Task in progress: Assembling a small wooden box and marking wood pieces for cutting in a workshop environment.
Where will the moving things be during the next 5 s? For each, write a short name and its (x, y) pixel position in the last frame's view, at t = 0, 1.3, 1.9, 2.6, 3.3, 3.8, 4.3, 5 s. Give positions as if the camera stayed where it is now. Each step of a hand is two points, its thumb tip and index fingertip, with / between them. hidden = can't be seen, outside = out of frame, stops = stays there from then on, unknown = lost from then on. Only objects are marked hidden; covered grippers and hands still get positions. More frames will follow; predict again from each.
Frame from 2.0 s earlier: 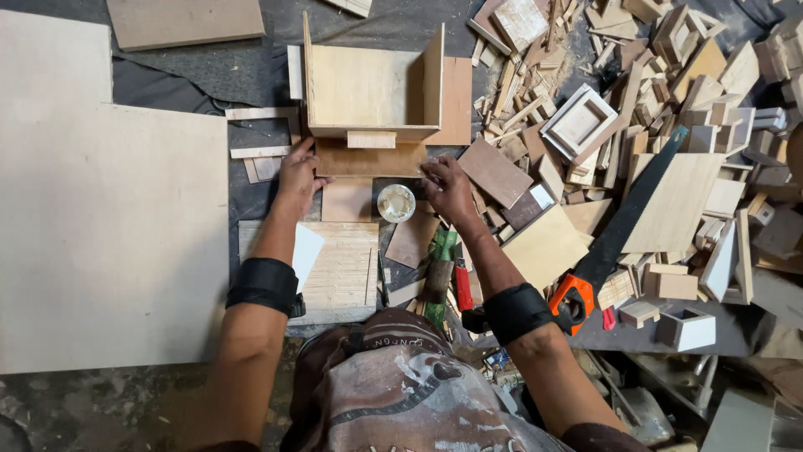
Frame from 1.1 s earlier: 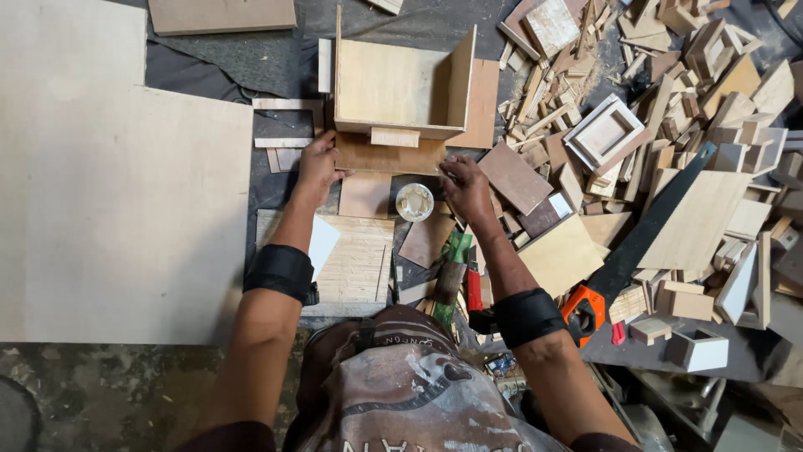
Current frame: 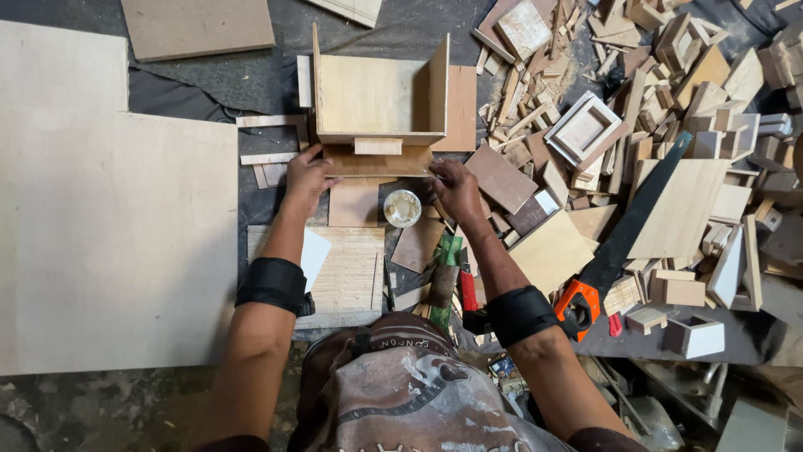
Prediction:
dark green pencil: (388, 290) (388, 290) (388, 290) (388, 290) (388, 290) (388, 290) (400, 280) (474, 172)
right hand: (431, 179)/(432, 167) (430, 180)/(433, 168) (432, 179)/(435, 167) (433, 180)/(435, 168) (476, 208)/(478, 209) (405, 286)/(401, 275) (403, 296)/(404, 285) (470, 174)/(471, 168)

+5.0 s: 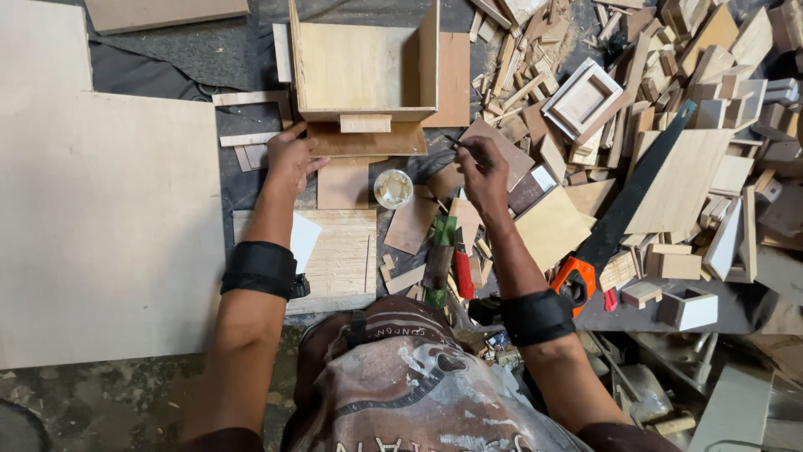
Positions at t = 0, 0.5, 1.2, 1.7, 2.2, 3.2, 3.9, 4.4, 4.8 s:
dark green pencil: (465, 147) (439, 139) stops
right hand: (462, 150)/(463, 143) (437, 142)/(437, 132) stops

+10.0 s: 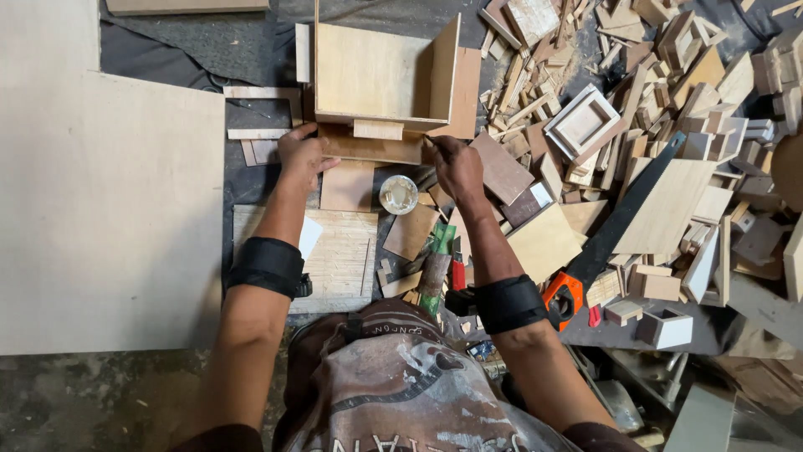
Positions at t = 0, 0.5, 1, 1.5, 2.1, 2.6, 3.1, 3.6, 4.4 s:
brown rectangular plywood panel: (373, 147) (371, 147) (366, 140) (318, 145) (259, 194) (280, 268) (205, 276) (168, 250) (144, 162)
dark green pencil: (438, 147) (437, 148) (514, 210) (522, 273) (474, 304) (410, 332) (344, 325) (255, 282) (182, 230)
left hand: (326, 143)/(317, 129) (324, 143)/(316, 129) (313, 147)/(306, 123) (263, 160)/(251, 134) (198, 221)/(178, 187) (219, 292)/(207, 254) (146, 311)/(127, 281) (94, 271)/(89, 235) (111, 97)/(123, 86)
right hand: (435, 149)/(435, 140) (434, 149)/(436, 140) (507, 209)/(511, 199) (515, 268)/(518, 261) (467, 305)/(469, 293) (411, 332)/(409, 327) (338, 329)/(332, 322) (235, 283)/(252, 257) (169, 237)/(189, 229)

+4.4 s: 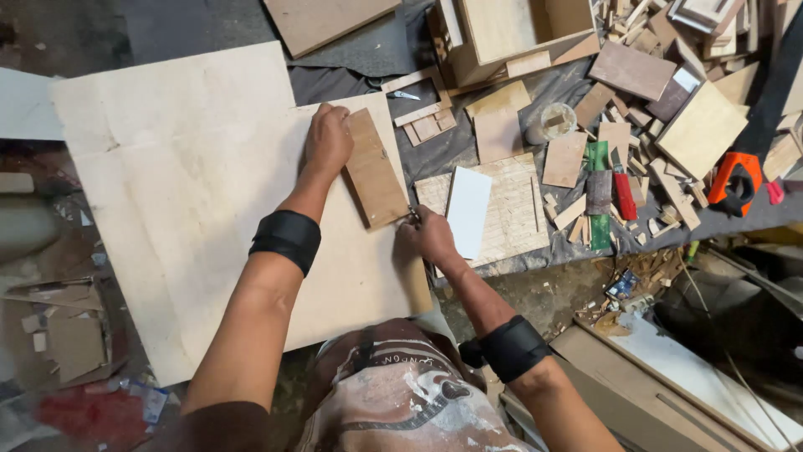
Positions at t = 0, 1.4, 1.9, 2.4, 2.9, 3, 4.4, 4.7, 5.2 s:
brown rectangular plywood panel: (373, 168) (370, 151) (369, 149) (370, 148) (371, 152) (370, 153) (380, 152) stops
dark green pencil: (409, 217) (405, 202) (402, 200) (402, 202) (403, 203) (402, 204) (454, 183) (452, 202) (433, 210)
left hand: (342, 122)/(347, 111) (351, 107)/(355, 94) (360, 125)/(352, 92) (359, 125)/(351, 93) (358, 128)/(352, 98) (358, 130)/(353, 97) (372, 168)/(372, 100) stops
right hand: (403, 225)/(412, 216) (397, 207)/(404, 198) (397, 206)/(402, 194) (402, 205)/(403, 196) (401, 206)/(402, 199) (401, 209)/(403, 203) (454, 183)/(442, 178) (449, 197)/(438, 194) (427, 208)/(425, 202)

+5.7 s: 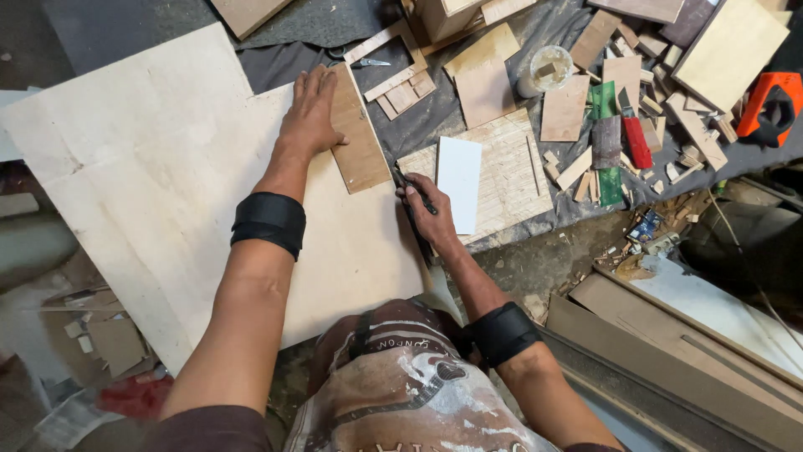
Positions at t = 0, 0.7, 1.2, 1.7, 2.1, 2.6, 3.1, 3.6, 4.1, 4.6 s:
brown rectangular plywood panel: (355, 128) (353, 127) (333, 126) (264, 152) (456, 90) (537, 70) (540, 61) stops
dark green pencil: (417, 192) (395, 203) (403, 183) (412, 222) stops
left hand: (345, 146)/(332, 73) (344, 144)/(332, 72) (321, 125)/(293, 60) (213, 150)/(193, 130) (404, 113)/(383, 100) (486, 83)/(459, 68) (486, 73)/(464, 64) stops
right hand: (410, 188)/(406, 176) (391, 206)/(386, 179) (404, 213)/(390, 177) (428, 210)/(410, 182) (632, 50)/(619, 14) (613, 44)/(607, 21) (608, 36)/(606, 15) stops

